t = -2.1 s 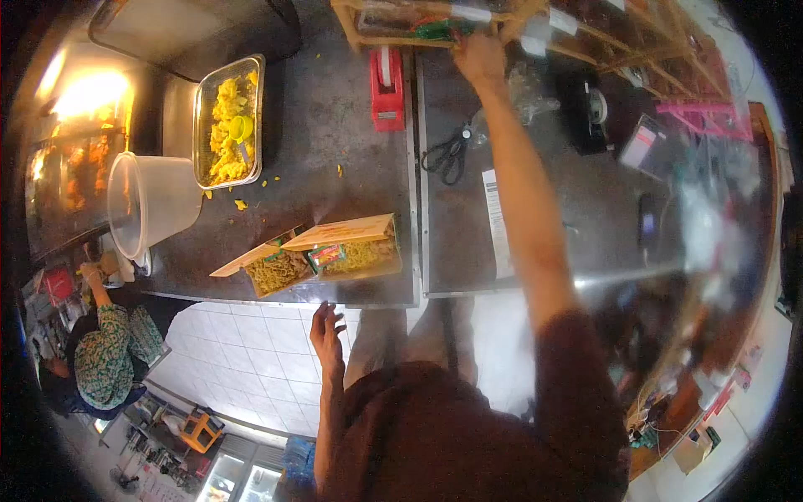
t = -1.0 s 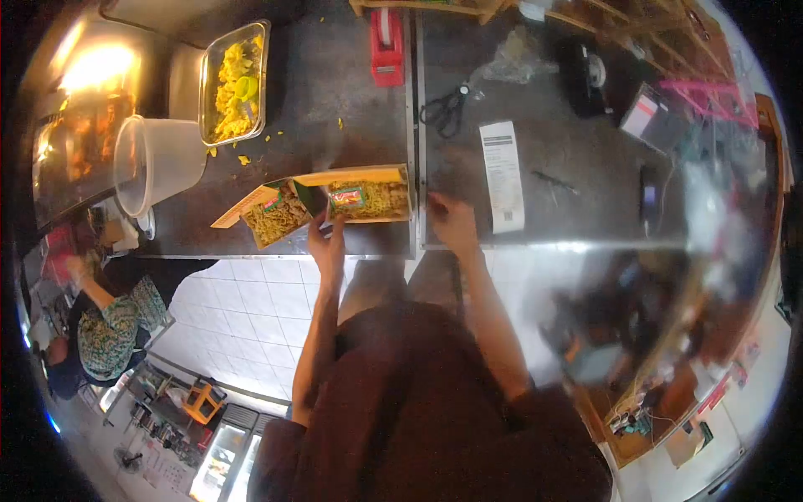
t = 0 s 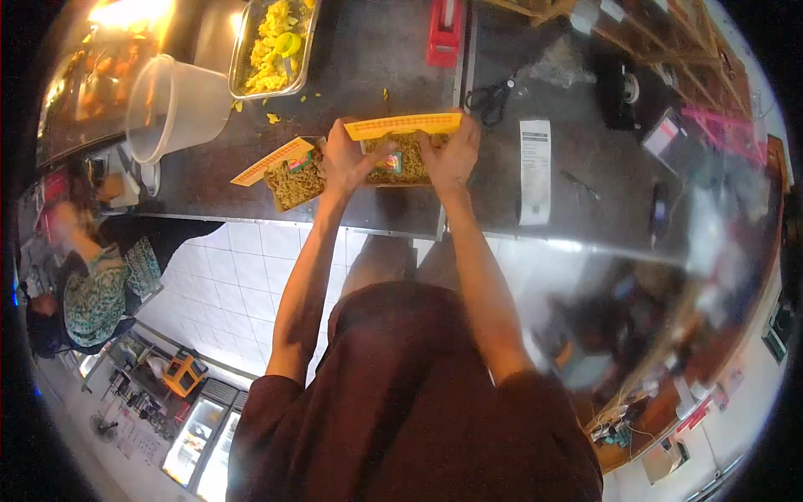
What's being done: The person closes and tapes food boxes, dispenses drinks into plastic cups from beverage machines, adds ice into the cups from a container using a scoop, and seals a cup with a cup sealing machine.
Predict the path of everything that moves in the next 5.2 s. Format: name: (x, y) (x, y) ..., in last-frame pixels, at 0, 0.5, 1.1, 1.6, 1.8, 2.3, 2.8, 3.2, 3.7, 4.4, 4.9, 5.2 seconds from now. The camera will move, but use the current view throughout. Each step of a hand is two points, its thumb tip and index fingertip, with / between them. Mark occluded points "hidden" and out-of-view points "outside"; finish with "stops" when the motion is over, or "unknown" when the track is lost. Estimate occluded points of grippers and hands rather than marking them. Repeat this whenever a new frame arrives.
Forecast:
white and yellow cardboard food box: (401, 151) (404, 147) (410, 171) (406, 170) (406, 170) (412, 175) (410, 180) (408, 174) (409, 177) (332, 205) (333, 195) (324, 149)
left hand: (387, 140)/(365, 127) (374, 130)/(342, 112) (361, 185)/(368, 160) (363, 181)/(362, 153) (348, 177)/(349, 153) (375, 191)/(349, 170) (368, 190)/(371, 182) (375, 177)/(366, 173) (393, 191)/(387, 175) (315, 232)/(308, 216) (313, 224)/(312, 206) (293, 182)/(300, 162)
right hand: (423, 135)/(459, 110) (462, 137)/(471, 104) (470, 188)/(468, 173) (473, 159)/(470, 151) (467, 142)/(466, 140) (464, 184)/(470, 177) (455, 187)/(462, 183) (441, 184)/(457, 174) (448, 166)/(457, 141) (439, 26)/(448, 37) (443, 80)/(450, 89) (369, 159)/(379, 167)

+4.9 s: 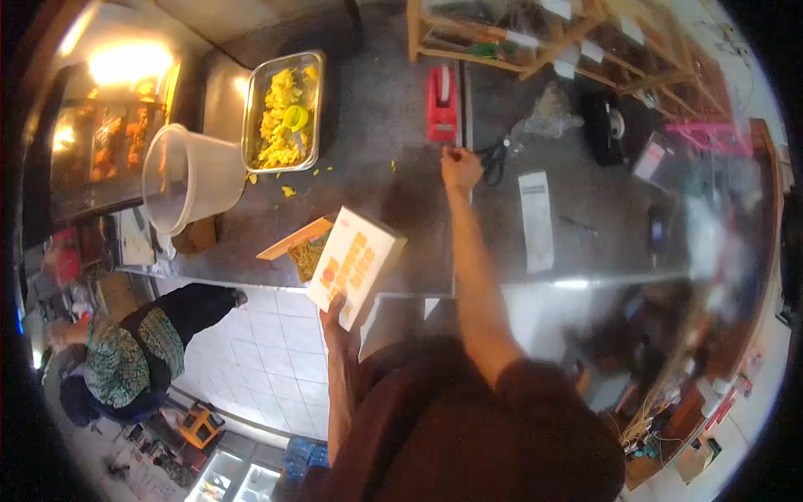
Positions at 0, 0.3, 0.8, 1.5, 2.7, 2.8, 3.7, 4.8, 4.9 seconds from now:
white and yellow cardboard food box: (355, 266) (346, 227) (381, 238) (484, 229) stops
left hand: (342, 297)/(338, 279) (326, 266)/(328, 244) (359, 289)/(364, 254) (449, 246)/(411, 221) (268, 257)/(290, 246) (269, 264)/(286, 253) (268, 248)/(287, 245) (273, 262)/(275, 257) (273, 264)/(274, 257)
right hand: (445, 148)/(452, 155) (397, 249)/(406, 253) (423, 269)/(427, 260) (493, 239)/(494, 238) (320, 207)/(313, 215) (326, 210)/(322, 212) (310, 196)/(324, 205) (332, 214)/(355, 205) (336, 220)/(358, 212)

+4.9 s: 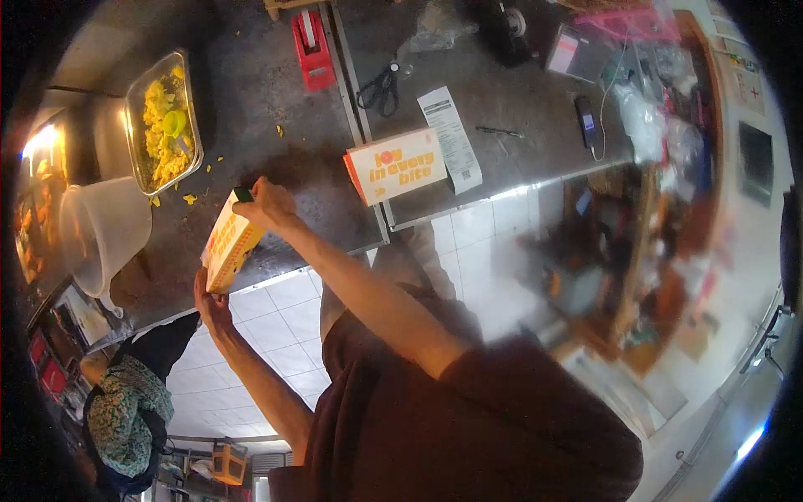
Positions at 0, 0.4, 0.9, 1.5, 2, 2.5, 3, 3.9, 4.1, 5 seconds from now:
white and yellow cardboard food box: (232, 241) (231, 247) (237, 238) (235, 240) (258, 230) (247, 226) (195, 235) (167, 244) (167, 230) (331, 192)
left hand: (203, 278)/(203, 271) (193, 273)/(197, 267) (221, 269)/(220, 262) (224, 271)/(225, 264) (251, 258)/(248, 254) (256, 251)/(252, 239) (203, 268)/(198, 255) (180, 275)/(183, 249) (176, 269)/(177, 235) (272, 242)/(275, 191)
right hand: (237, 208)/(257, 191) (236, 207)/(257, 202) (255, 221)/(274, 203) (258, 225)/(267, 210) (284, 222)/(302, 201) (275, 208)/(289, 182) (310, 55)/(325, 63) (275, 155)/(286, 154) (217, 250)/(227, 238) (345, 194)/(362, 200)

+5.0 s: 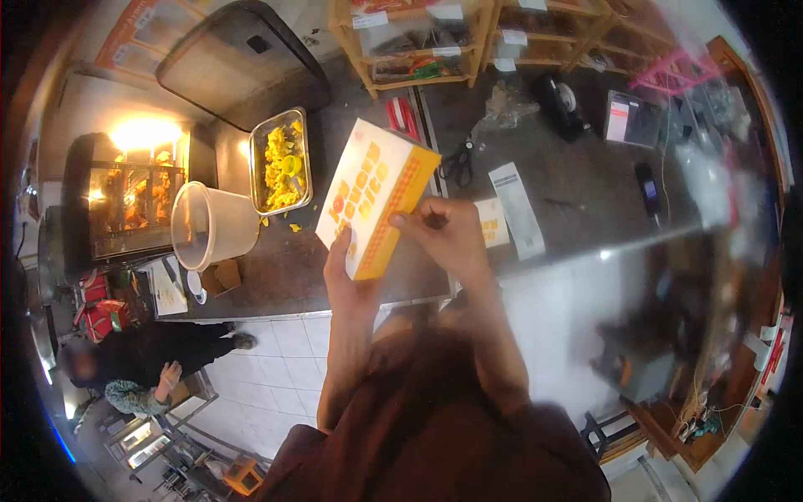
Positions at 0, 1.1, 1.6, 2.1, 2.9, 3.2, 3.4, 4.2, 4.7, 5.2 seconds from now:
white and yellow cardboard food box: (375, 198) (473, 219) (460, 343) hidden hidden hidden hidden hidden hidden hidden
left hand: (346, 237)/(357, 214) (450, 239)/(419, 223) (394, 475)/(372, 465) outside outside outside outside outside outside outside
right hand: (398, 219)/(412, 228) (494, 237)/(507, 220) (438, 373)/(425, 359) outside outside outside outside outside outside outside

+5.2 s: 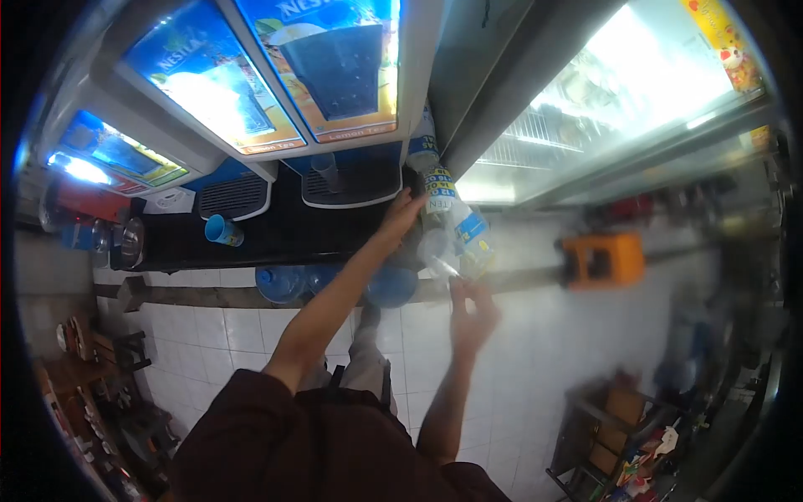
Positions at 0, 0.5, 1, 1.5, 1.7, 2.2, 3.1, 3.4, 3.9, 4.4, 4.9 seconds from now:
clear plastic drinking cup: hidden (290, 283) (171, 316) (149, 332) (162, 335) (187, 328) (184, 331) (185, 332) (185, 333) (213, 292) (299, 206)
clear plastic drinking cup: (438, 252) (280, 362) (197, 378) (172, 381) (189, 383) (220, 377) (216, 378) (218, 379) (217, 380) (240, 337) (310, 247)
small clear measuring cup: (325, 169) (325, 169) (328, 166) (371, 156) (376, 149) (369, 148) (371, 150) (369, 151) (376, 145) (368, 147) (352, 161)
left hand: (429, 197)/(407, 191) (286, 380)/(288, 327) (217, 390)/(196, 347) (185, 384)/(163, 348) (203, 386)/(177, 351) (230, 381)/(203, 349) (227, 382)/(198, 350) (227, 383)/(200, 351) (227, 384)/(199, 352) (246, 344)/(224, 314) (310, 265)/(302, 227)
right hand: (456, 284)/(460, 282) (312, 313)/(298, 310) (317, 179)/(335, 163) (355, 149)/(383, 150) (360, 144)/(387, 149) (358, 149)/(381, 139) (357, 144)/(384, 135) (355, 145)/(383, 138) (360, 143)/(386, 139) (353, 142)/(379, 132) (342, 171)/(358, 152)

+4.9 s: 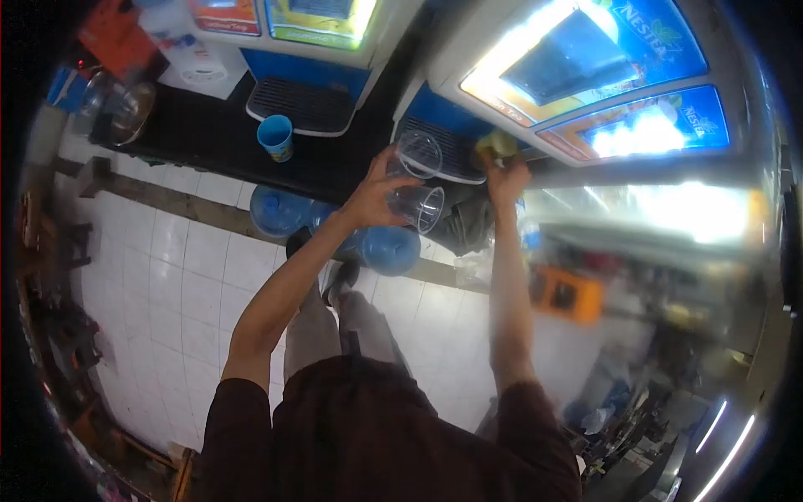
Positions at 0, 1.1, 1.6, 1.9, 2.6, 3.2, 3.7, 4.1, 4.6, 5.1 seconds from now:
clear plastic drinking cup: (414, 157) (412, 168) (383, 172) (374, 171) stops
clear plastic drinking cup: (418, 207) (418, 212) (392, 211) (381, 208) (358, 219) (281, 298) (283, 305) (279, 309) (276, 312) (295, 291)
small clear measuring cup: (498, 147) (442, 165) (390, 153) (380, 154) (474, 150) (501, 139) stops
left hand: (406, 224)/(420, 184) (410, 223)/(421, 189) (386, 227)/(391, 192) (375, 224)/(377, 190) (358, 240)/(353, 205) (299, 313)/(276, 288) (304, 323)/(279, 297) (302, 326)/(276, 301) (298, 328)/(272, 304) (306, 312)/(290, 282)
right hand: (482, 150)/(501, 140) (461, 182)/(451, 154) (396, 173)/(399, 154) (381, 174)/(384, 153) (450, 150)/(473, 142) (490, 127)/(510, 135) (492, 128)/(511, 127) (493, 127)/(512, 129) (488, 126)/(509, 126) (487, 125)/(507, 124)

